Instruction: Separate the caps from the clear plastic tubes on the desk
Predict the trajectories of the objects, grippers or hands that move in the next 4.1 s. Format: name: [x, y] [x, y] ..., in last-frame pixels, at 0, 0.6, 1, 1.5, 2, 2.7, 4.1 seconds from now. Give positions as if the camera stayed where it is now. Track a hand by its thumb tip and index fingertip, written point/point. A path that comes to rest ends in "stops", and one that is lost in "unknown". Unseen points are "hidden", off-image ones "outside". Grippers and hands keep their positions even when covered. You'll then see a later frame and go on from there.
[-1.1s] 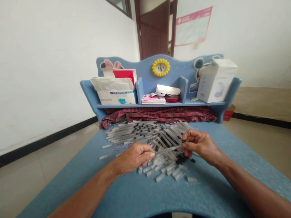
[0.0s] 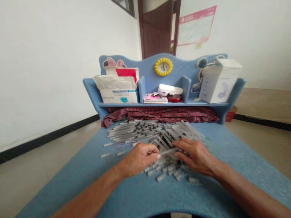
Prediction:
clear plastic pen tube: [168, 152] [173, 175] [180, 151] [183, 136] hidden hidden hidden
clear plastic pen tube: hidden hidden hidden hidden hidden [153, 145] [173, 151]
left hand: [161, 157]/[159, 161] [159, 187]/[141, 204] [137, 198]/outside [176, 190]/[170, 184] [138, 145]/[138, 147] [138, 153]/[139, 153] [162, 158]/[159, 165]
right hand: [177, 153]/[171, 148] [194, 183]/[203, 192] unknown

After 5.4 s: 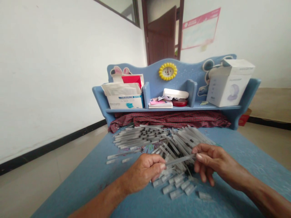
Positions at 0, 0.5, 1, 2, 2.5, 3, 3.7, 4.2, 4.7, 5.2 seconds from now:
clear plastic pen tube: [179, 160] [179, 161] [148, 136] [175, 159] [181, 176] [208, 157] hidden hidden hidden hidden
thin black-tipped pen refill: hidden [191, 157] [196, 136] hidden hidden hidden hidden hidden hidden hidden
left hand: [167, 167]/[163, 175] [166, 167]/[164, 174] [141, 142]/[138, 149] [161, 164]/[159, 170] [173, 180]/[157, 193] [139, 206]/outside [156, 191]/[148, 187] [127, 153]/[128, 157] [169, 170]/[168, 173] [166, 171]/[168, 172]
right hand: [193, 153]/[194, 160] [194, 153]/[196, 152] [212, 136]/[215, 134] [193, 160]/[190, 156] [193, 180]/[197, 186] [220, 164]/[228, 172] [186, 155]/[193, 159] [188, 155]/[192, 160] [186, 154]/[198, 170] [184, 161]/[195, 175]

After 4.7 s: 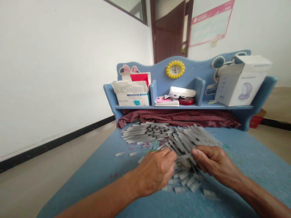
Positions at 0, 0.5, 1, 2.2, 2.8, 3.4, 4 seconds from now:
clear plastic pen tube: [183, 157] [180, 159] [180, 161] [180, 158] [181, 159] [172, 148] [165, 144]
thin black-tipped pen refill: hidden hidden hidden hidden hidden [192, 143] [194, 137]
left hand: [173, 164]/[173, 168] [171, 166]/[173, 167] [171, 167]/[173, 168] [170, 164]/[172, 166] [170, 165]/[172, 167] [163, 154]/[164, 158] [159, 148]/[158, 153]
right hand: [191, 151]/[203, 167] [189, 157]/[200, 172] [190, 154]/[201, 171] [187, 154]/[189, 161] [188, 158]/[193, 158] [203, 136]/[209, 134] [199, 144]/[199, 145]

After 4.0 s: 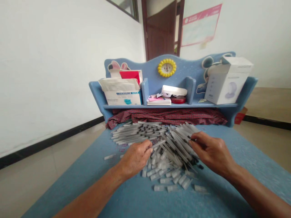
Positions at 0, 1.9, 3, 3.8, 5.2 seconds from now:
clear plastic pen tube: [158, 145] [203, 160] hidden hidden hidden
left hand: [151, 149]/[151, 154] outside [132, 147]/[133, 150] [152, 162]/[154, 163] [160, 160]/[162, 166]
right hand: [191, 143]/[190, 143] [219, 171]/[223, 172] [188, 149]/[191, 152] [191, 142]/[199, 156] [189, 144]/[194, 156]

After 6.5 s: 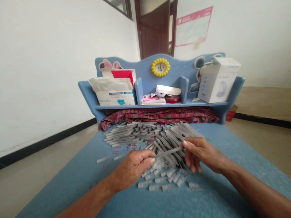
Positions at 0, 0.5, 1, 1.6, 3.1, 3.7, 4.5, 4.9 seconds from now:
clear plastic pen tube: [168, 152] [168, 153] [145, 133] [160, 145] [202, 163] [214, 150] [204, 144] [192, 153]
left hand: [155, 160]/[156, 165] [155, 161]/[156, 166] [137, 140]/[136, 144] [149, 153]/[148, 157] outside [215, 186]/[214, 187] [211, 191]/[205, 190] [180, 197]/[179, 205]
right hand: [181, 143]/[183, 151] [180, 149]/[183, 152] [195, 133]/[195, 136] [182, 146]/[180, 146] [212, 176]/[222, 192] [223, 167]/[225, 178] [212, 156]/[215, 165] [205, 162]/[205, 165]

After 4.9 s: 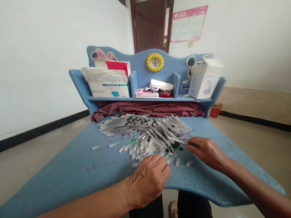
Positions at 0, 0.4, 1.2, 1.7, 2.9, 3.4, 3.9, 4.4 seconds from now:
clear plastic pen tube: hidden hidden hidden [156, 144] [157, 137] stops
left hand: [166, 172]/[165, 178] [127, 134]/[124, 137] [118, 131]/[118, 132] [149, 144]/[148, 146] [148, 143]/[143, 151] stops
right hand: [188, 146]/[188, 149] [167, 132]/[172, 137] [169, 133]/[171, 139] [161, 146]/[163, 151] [168, 133]/[173, 144] [167, 132]/[172, 140] [165, 132]/[167, 135] [165, 130]/[169, 137]

